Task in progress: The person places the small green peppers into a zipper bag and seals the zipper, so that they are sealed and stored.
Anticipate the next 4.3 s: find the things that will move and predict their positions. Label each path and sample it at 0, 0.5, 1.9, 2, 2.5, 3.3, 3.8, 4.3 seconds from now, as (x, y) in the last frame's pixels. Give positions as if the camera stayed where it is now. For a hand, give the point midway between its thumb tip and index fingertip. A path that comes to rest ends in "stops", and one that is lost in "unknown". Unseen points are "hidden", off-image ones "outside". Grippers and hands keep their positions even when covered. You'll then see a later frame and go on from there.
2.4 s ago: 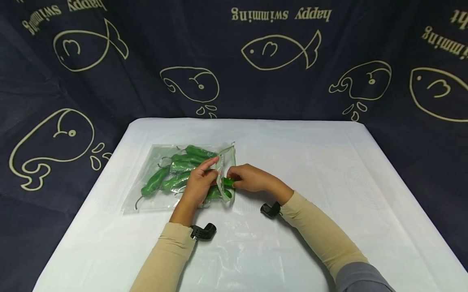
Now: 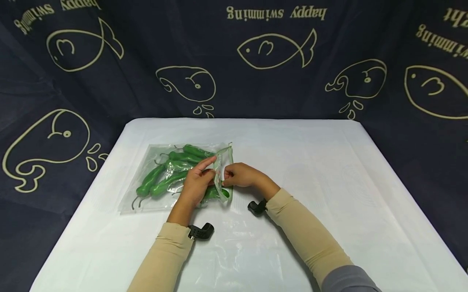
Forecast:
left hand: (216, 165) (216, 166) (242, 198) (239, 191) (228, 137) (230, 143) stops
right hand: (226, 183) (229, 172) (232, 151) stops

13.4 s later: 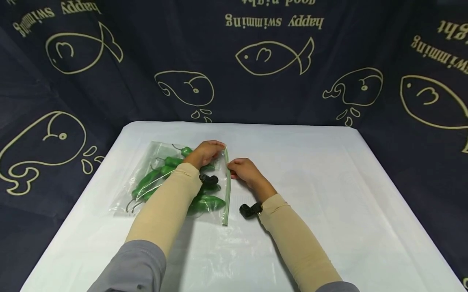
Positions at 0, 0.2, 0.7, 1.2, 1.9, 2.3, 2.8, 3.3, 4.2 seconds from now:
right hand: (227, 167) (226, 168) (227, 169) (227, 170) (227, 172) (227, 173) (227, 175) (227, 177) (227, 179)

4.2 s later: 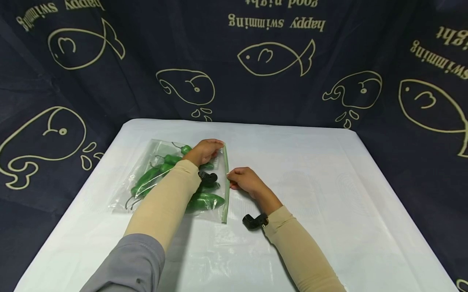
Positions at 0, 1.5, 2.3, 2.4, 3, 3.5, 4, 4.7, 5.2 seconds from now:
right hand: (226, 178) (227, 184) (226, 187) (226, 187) (227, 190) (227, 192) (227, 194) (227, 197) (227, 200)

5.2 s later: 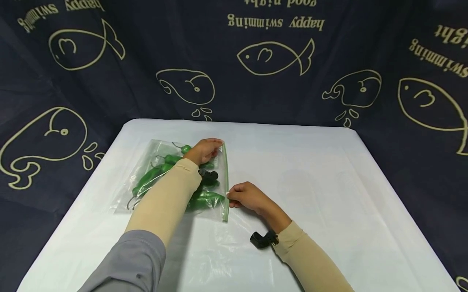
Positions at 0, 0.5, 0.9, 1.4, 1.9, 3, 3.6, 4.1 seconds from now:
right hand: (227, 199) (229, 201) (229, 204) (229, 206) (229, 210) (233, 219) stops

